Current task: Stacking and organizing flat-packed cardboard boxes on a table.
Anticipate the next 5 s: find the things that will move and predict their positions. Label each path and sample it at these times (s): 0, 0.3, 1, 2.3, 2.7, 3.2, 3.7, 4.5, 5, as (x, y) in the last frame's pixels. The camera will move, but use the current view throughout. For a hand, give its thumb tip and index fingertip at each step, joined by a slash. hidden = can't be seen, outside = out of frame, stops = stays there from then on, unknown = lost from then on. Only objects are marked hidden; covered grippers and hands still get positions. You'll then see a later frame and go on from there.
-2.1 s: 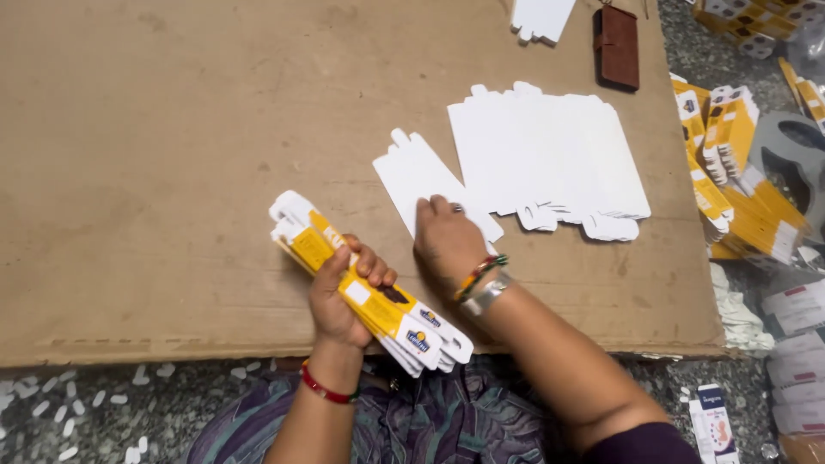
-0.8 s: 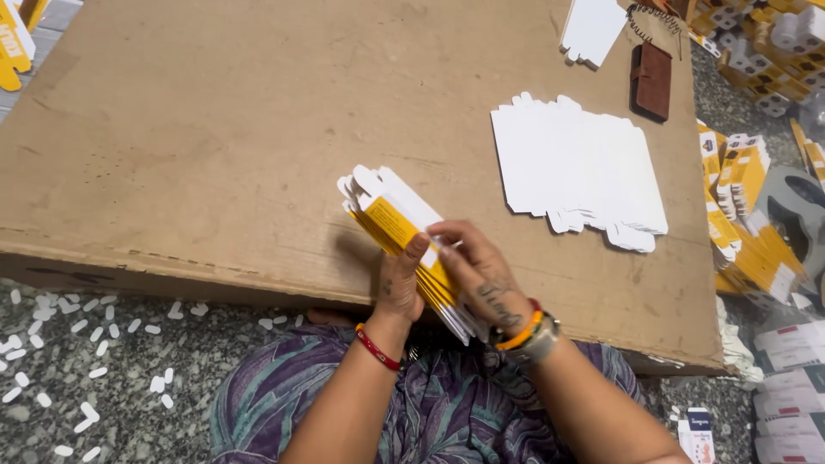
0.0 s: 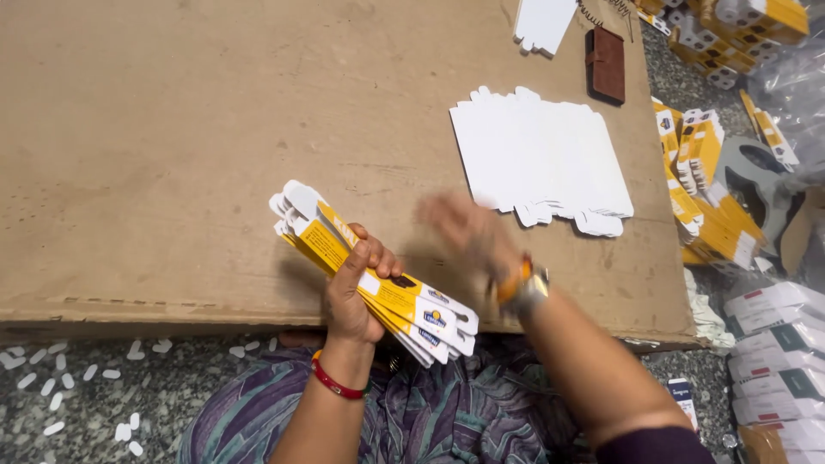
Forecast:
bundle of folded yellow cartons: (371, 276) (379, 273) (358, 267) (350, 269) (353, 269) (334, 270) (336, 280) (382, 242) (392, 247)
flat white and yellow carton blank: hidden (462, 163) (372, 245) hidden hidden hidden hidden hidden hidden
flat white and yellow carton blank: hidden hidden (423, 166) (381, 192) (367, 242) (357, 250) hidden hidden hidden
left hand: (362, 244)/(363, 235) (358, 235)/(365, 231) (379, 246)/(375, 229) (347, 244)/(343, 228) (374, 259)/(362, 234) (364, 265)/(342, 235) (350, 264)/(344, 237) (376, 259)/(352, 222) (393, 266)/(370, 245)
right hand: (438, 231)/(424, 211) (442, 190)/(464, 160) (392, 262)/(376, 238) (424, 206)/(420, 210) (392, 269)/(376, 262) (381, 273)/(389, 249) (378, 300)/(376, 283) (400, 261)/(419, 239) (400, 268)/(417, 238)

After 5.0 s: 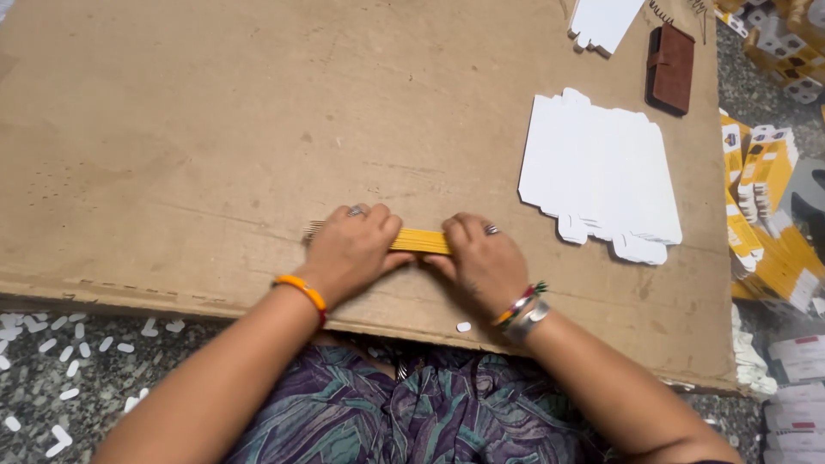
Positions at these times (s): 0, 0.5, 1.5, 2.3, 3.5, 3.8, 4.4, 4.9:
bundle of folded yellow cartons: (415, 241) (421, 241) (403, 237) (561, 278) (455, 205) (455, 207) (431, 205) (361, 191)
flat white and yellow carton blank: hidden hidden hidden hidden (550, 158) (473, 191) (478, 229) (462, 239)
left hand: (414, 261)/(392, 236) (394, 258)/(372, 234) (371, 251)/(360, 208) (610, 323)/(615, 274) (473, 207)/(467, 183) (484, 202)/(484, 182) (447, 209)/(441, 180) (373, 211)/(373, 165)
right hand: (421, 264)/(442, 234) (448, 262)/(471, 237) (443, 270)/(468, 253) (562, 326)/(519, 311) (573, 176)/(562, 157) (504, 214)/(502, 194) (502, 213)/(503, 188) (467, 290)/(459, 264)

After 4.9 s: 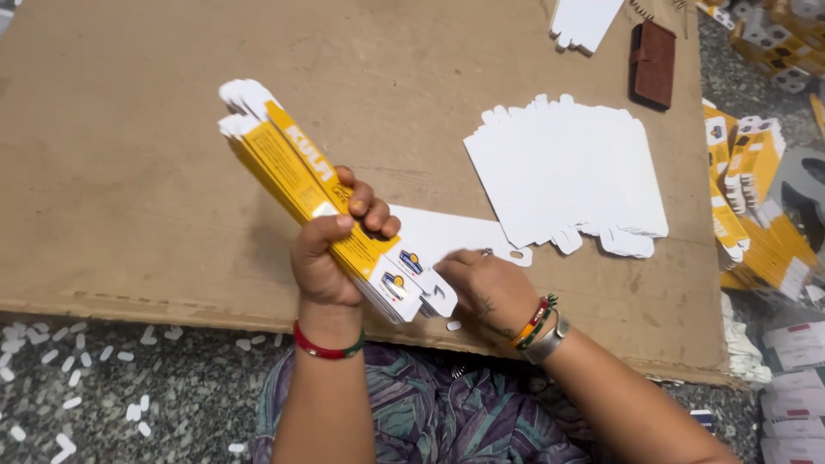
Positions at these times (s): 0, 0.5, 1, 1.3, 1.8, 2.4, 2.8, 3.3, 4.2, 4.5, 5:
bundle of folded yellow cartons: (333, 202) (385, 216) (372, 214) (415, 226) (439, 244) (416, 225) (396, 227) (386, 227) (407, 226) (399, 225) (381, 230)
flat white and yellow carton blank: (441, 242) (405, 203) (395, 204) hidden hidden hidden hidden hidden hidden hidden hidden
flat white and yellow carton blank: hidden hidden hidden hidden (512, 171) (466, 192) (417, 210) (383, 207) hidden hidden hidden
flat white and yellow carton blank: hidden hidden hidden hidden hidden hidden hidden hidden (440, 203) (427, 214) (414, 213)
left hand: (344, 221)/(343, 176) (421, 223)/(421, 194) (406, 218)/(419, 183) (430, 230)/(432, 197) (454, 246)/(460, 225) (428, 216)/(435, 206) (428, 225)/(428, 210) (414, 237)/(420, 206) (430, 218)/(436, 207) (431, 224)/(431, 203) (420, 231)/(418, 192)
right hand: (447, 292)/(439, 267) (431, 221)/(422, 202) (418, 247)/(451, 202) (456, 241)/(454, 234) (484, 167)/(461, 179) (530, 220)/(513, 178) (438, 243)/(429, 214) (431, 269)/(423, 237) (468, 232)/(455, 197) (457, 247)/(449, 213) (433, 264)/(427, 219)

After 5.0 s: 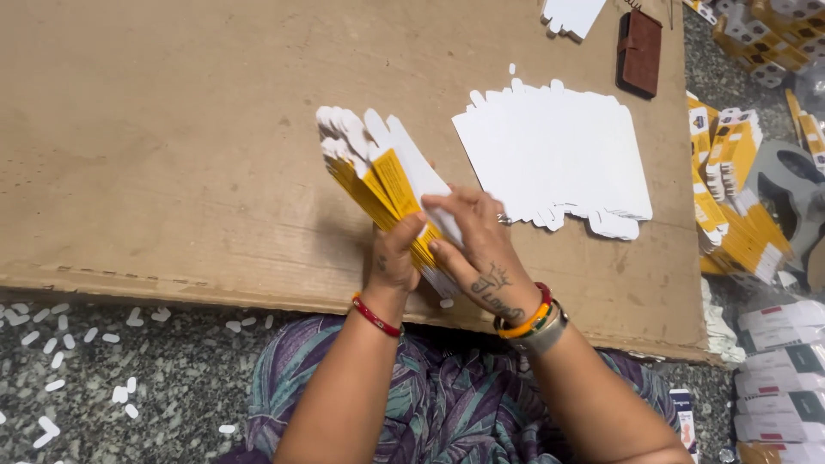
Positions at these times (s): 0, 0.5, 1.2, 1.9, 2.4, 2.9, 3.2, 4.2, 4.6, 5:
bundle of folded yellow cartons: (384, 213) (382, 208) (400, 217) (397, 231) (385, 226) (398, 220) (425, 176) (420, 183) (399, 191) (375, 192)
flat white and yellow carton blank: (418, 196) (398, 197) hidden hidden hidden hidden hidden hidden hidden hidden
flat white and yellow carton blank: hidden hidden hidden hidden hidden hidden hidden (504, 155) (430, 168) (405, 181)
left hand: (424, 213)/(421, 175) (413, 219)/(419, 185) (415, 255)/(392, 165) (396, 244)/(374, 212) (384, 244)/(366, 214) (384, 245)/(369, 214) (410, 202)/(381, 143) (446, 194)/(435, 159) (438, 193)/(436, 165) (413, 195)/(403, 169)
right hand: (437, 246)/(431, 201) (427, 267)/(425, 236) (418, 239)/(435, 218) (420, 258)/(438, 223) (409, 252)/(421, 210) (414, 244)/(434, 214) (443, 206)/(446, 208) (501, 171)/(498, 171) (468, 190)/(456, 164) (426, 207)/(448, 156)

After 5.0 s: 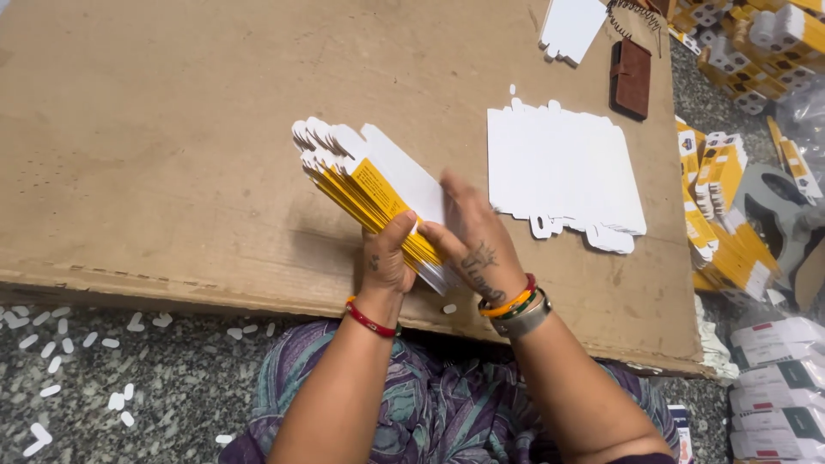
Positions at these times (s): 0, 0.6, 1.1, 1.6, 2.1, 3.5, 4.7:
bundle of folded yellow cartons: (371, 210) (405, 214) (406, 222) (391, 208) (373, 202) (378, 215) (390, 171)
flat white and yellow carton blank: hidden (526, 164) (456, 174) (421, 186) (434, 166) hidden hidden
left hand: (410, 214)/(400, 187) (426, 228)/(424, 191) (416, 208)/(417, 193) (420, 214)/(422, 197) (419, 215)/(410, 191) (405, 244)/(417, 226) (388, 188)/(365, 155)
right hand: (423, 227)/(446, 176) (492, 164)/(517, 144) (507, 195)/(489, 172) (437, 220)/(424, 213) (430, 216)/(434, 170) (436, 250)/(426, 208) (416, 202)/(438, 177)

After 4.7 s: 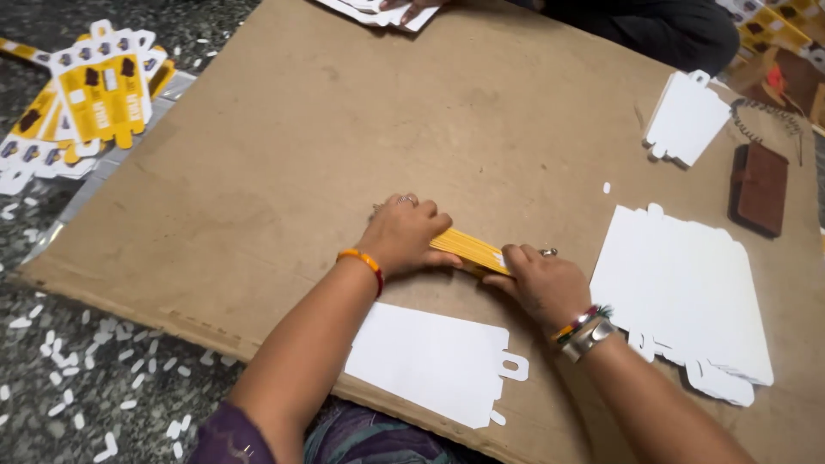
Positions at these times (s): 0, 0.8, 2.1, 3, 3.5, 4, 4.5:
bundle of folded yellow cartons: (464, 247) (467, 235) (488, 213) (393, 301) (405, 304) (403, 271) (388, 261)
flat white and yellow carton blank: (429, 363) (429, 363) (429, 363) (464, 321) (474, 324) (432, 284) (407, 283)
left hand: (460, 264)/(442, 230) (451, 252)/(432, 215) (479, 233)/(446, 162) (380, 279)/(390, 245) (404, 286)/(409, 249) (440, 284)/(435, 243) (427, 278)/(417, 231)
right hand: (488, 281)/(514, 258) (485, 265)/(526, 247) (504, 249)/(525, 256) (467, 335)/(456, 285) (482, 341)/(470, 299) (512, 290)/(510, 257) (447, 295)/(487, 230)

